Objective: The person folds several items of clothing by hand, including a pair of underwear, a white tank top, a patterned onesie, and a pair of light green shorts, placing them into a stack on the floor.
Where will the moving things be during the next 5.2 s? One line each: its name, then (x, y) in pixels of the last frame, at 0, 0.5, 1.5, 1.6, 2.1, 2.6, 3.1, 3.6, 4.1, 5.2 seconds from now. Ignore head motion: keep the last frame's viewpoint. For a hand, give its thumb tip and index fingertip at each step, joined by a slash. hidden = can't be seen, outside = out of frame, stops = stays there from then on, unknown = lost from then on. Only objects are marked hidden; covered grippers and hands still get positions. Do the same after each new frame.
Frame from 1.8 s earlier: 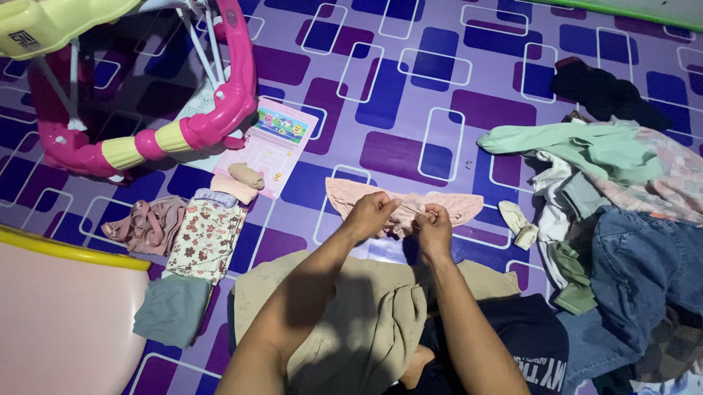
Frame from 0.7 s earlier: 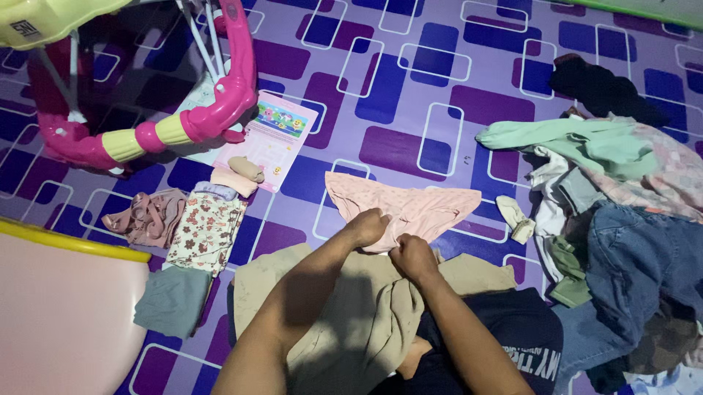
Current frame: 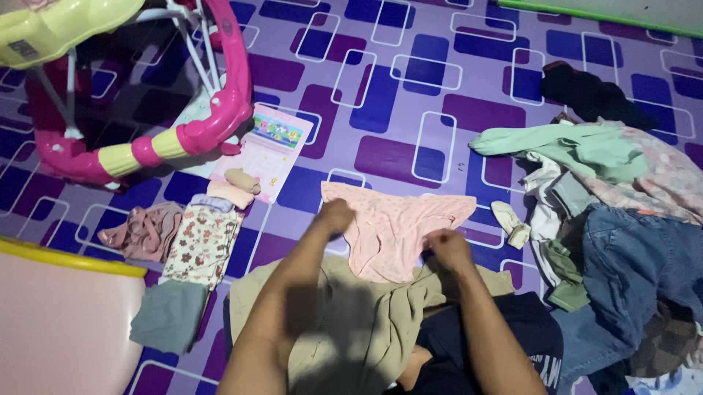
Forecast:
pink dotted underwear: (395, 228) (395, 230) (429, 195) (432, 182) (410, 234) (425, 158) (398, 213) (395, 218) (395, 211) (395, 205)
left hand: (356, 212)/(347, 213) (332, 190)/(313, 187) (326, 152)/(328, 154) (323, 157)/(324, 158) (309, 163)/(309, 164) (317, 139)/(320, 137) (312, 227)/(315, 224) (312, 230)/(313, 228) (320, 204)/(319, 205) (335, 224)/(333, 218)
right hand: (431, 238)/(429, 241) (470, 205)/(488, 205) (545, 204)/(544, 201) (559, 203)/(559, 199) (535, 224)/(536, 223) (540, 183)/(542, 173) (484, 261)/(482, 256) (480, 262)/(482, 262) (478, 241)/(475, 238) (449, 244)/(450, 233)

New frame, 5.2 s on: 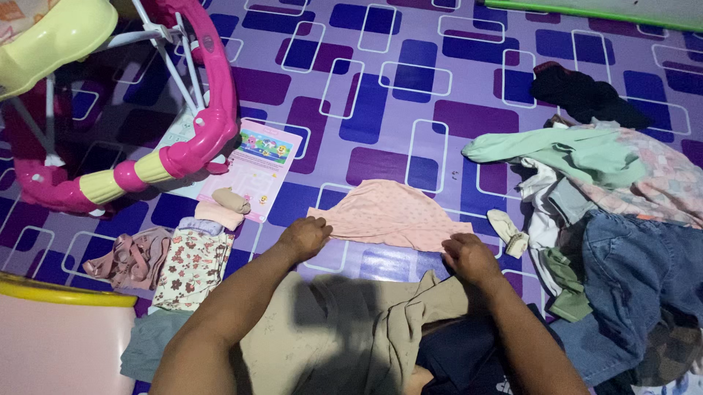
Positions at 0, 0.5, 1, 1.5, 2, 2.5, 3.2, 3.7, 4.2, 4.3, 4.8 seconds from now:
pink dotted underwear: (388, 217) (387, 216) (385, 213) (391, 219) (392, 261) (380, 246) (416, 245) (410, 251) (415, 250) (416, 249) (379, 234)
left hand: (327, 240)/(324, 233) (313, 228)/(324, 223) (314, 227)/(316, 226) (318, 221)/(318, 218) (299, 212)/(307, 220) (318, 222)/(307, 213) (392, 227)/(388, 217) (369, 236)/(367, 235) (396, 264)/(401, 245) (412, 260)/(403, 237) (365, 225)/(363, 225)
right hand: (445, 255)/(446, 243) (446, 253)/(443, 236) (448, 244)/(447, 232) (459, 245)/(462, 237) (481, 245)/(474, 245) (450, 234)/(453, 221) (376, 288)/(371, 265) (465, 241)/(476, 242) (460, 240)/(461, 247) (455, 237)/(460, 240) (387, 253)/(383, 244)

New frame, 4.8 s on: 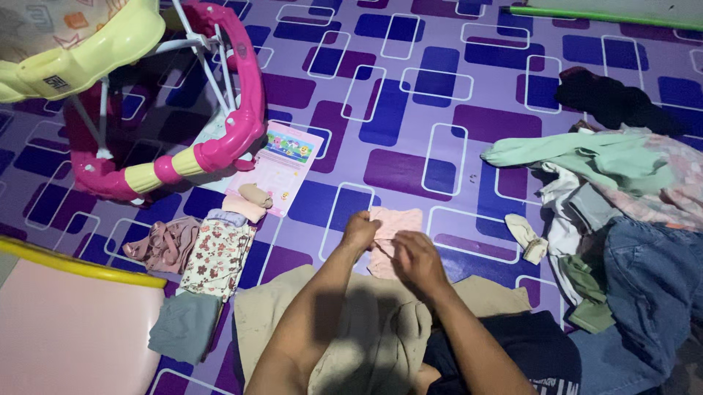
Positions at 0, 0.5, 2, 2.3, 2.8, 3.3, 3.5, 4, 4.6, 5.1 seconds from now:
pink dotted underwear: (393, 230) (377, 232) (391, 234) (391, 239) (396, 232) (398, 228) (396, 227) (398, 234) (395, 226) (392, 226)
left hand: (380, 222)/(379, 223) (348, 223)/(344, 217) (384, 223)/(378, 223) (381, 234)/(373, 236) (383, 268)/(385, 258) (384, 242)/(376, 234) (384, 242)/(380, 239) (383, 249)/(382, 247) (381, 245)/(386, 241) (384, 238)/(383, 236)
right hand: (400, 248)/(396, 239) (388, 247)/(382, 232) (396, 250)/(393, 244) (392, 280)/(395, 263) (403, 254)/(401, 251) (392, 261)/(392, 249) (395, 256)/(392, 251) (397, 253)/(395, 249) (399, 244)/(397, 237) (390, 250)/(394, 247)

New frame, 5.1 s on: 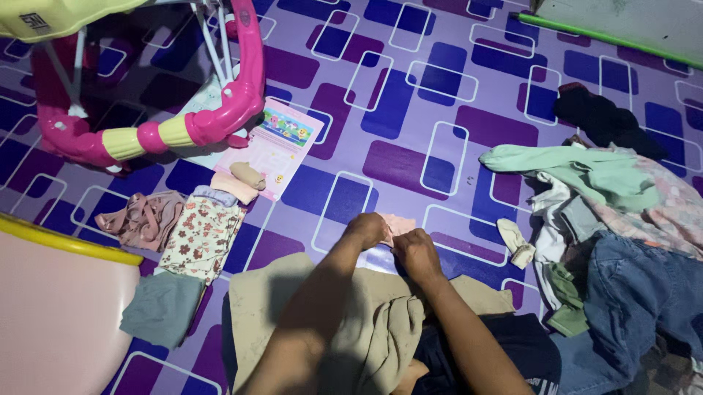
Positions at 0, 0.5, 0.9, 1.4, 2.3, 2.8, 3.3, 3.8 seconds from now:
pink dotted underwear: (398, 227) (402, 226) (397, 225) (399, 225) (382, 215) (404, 222) (406, 263) (400, 272)
left hand: (387, 238)/(386, 236) (392, 234)/(390, 230) (388, 230)/(385, 224) (390, 227)/(389, 225) (386, 209)/(376, 205) (403, 226)/(398, 218) (404, 238)/(411, 238) (405, 248)/(406, 249)
right hand: (393, 251)/(397, 249) (409, 231)/(406, 227) (396, 239)/(400, 231) (404, 226)/(405, 220) (391, 216)/(392, 208) (400, 224)/(406, 217) (414, 262)/(406, 254) (406, 273)/(408, 253)

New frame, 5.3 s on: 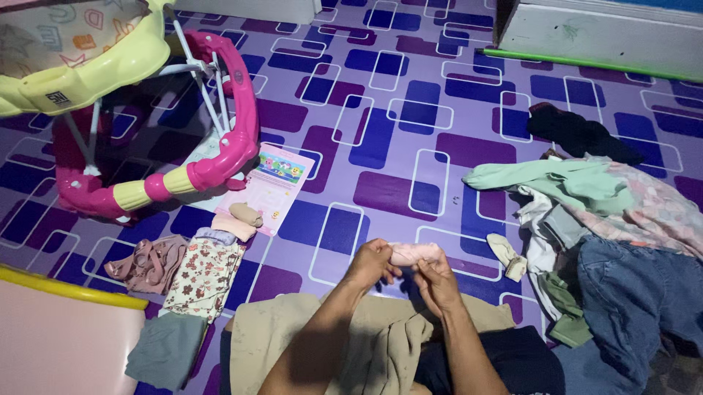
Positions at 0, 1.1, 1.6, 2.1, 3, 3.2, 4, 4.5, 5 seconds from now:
pink dotted underwear: (414, 255) (405, 273) (409, 269) (397, 261) (301, 205) (262, 196) (244, 210) stops
left hand: (391, 246)/(397, 251) (398, 245)/(395, 244) (403, 248)/(394, 258) (372, 237)/(384, 235) (291, 216)/(279, 213) (257, 204)/(244, 204) (233, 219)/(231, 224) (282, 202)/(277, 208) (363, 245)/(354, 247)
right hand: (420, 258)/(422, 247) (427, 253)/(423, 251) (429, 249)/(429, 246) (406, 262)/(404, 252) (322, 263)/(323, 251) (259, 301)/(257, 293) (237, 296)/(243, 299) (240, 332)/(233, 303) (461, 266)/(471, 252)

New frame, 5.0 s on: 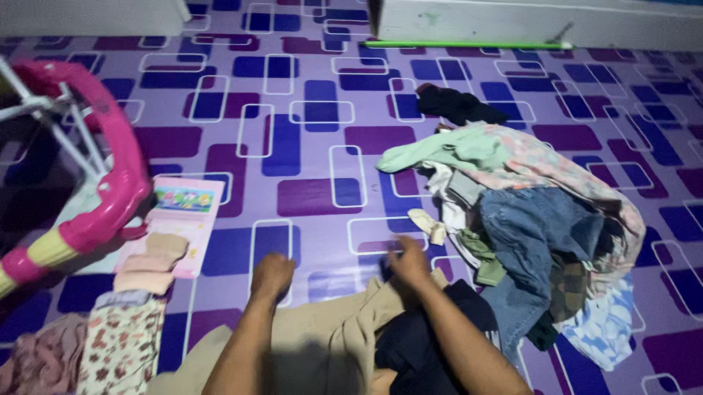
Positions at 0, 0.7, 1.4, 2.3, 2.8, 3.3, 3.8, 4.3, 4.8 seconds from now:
white tank top: (445, 195) (459, 199) (331, 240) (353, 245) (354, 247) (345, 259) (326, 209) (321, 174) (321, 211)
left hand: (293, 261)/(284, 266) (296, 270)/(292, 269) (303, 253)/(297, 236) (332, 265)/(328, 264) (329, 265)/(330, 258) (298, 244)/(297, 244) (245, 155)/(248, 159) (263, 201)/(262, 202) (273, 263)/(271, 265)
right hand: (389, 251)/(395, 235) (451, 214)/(453, 208) (365, 242)/(366, 232) (343, 272)/(344, 262) (346, 272)/(341, 264) (375, 270)/(371, 255) (395, 154)/(398, 145) (390, 197)/(387, 189) (372, 257)/(376, 253)

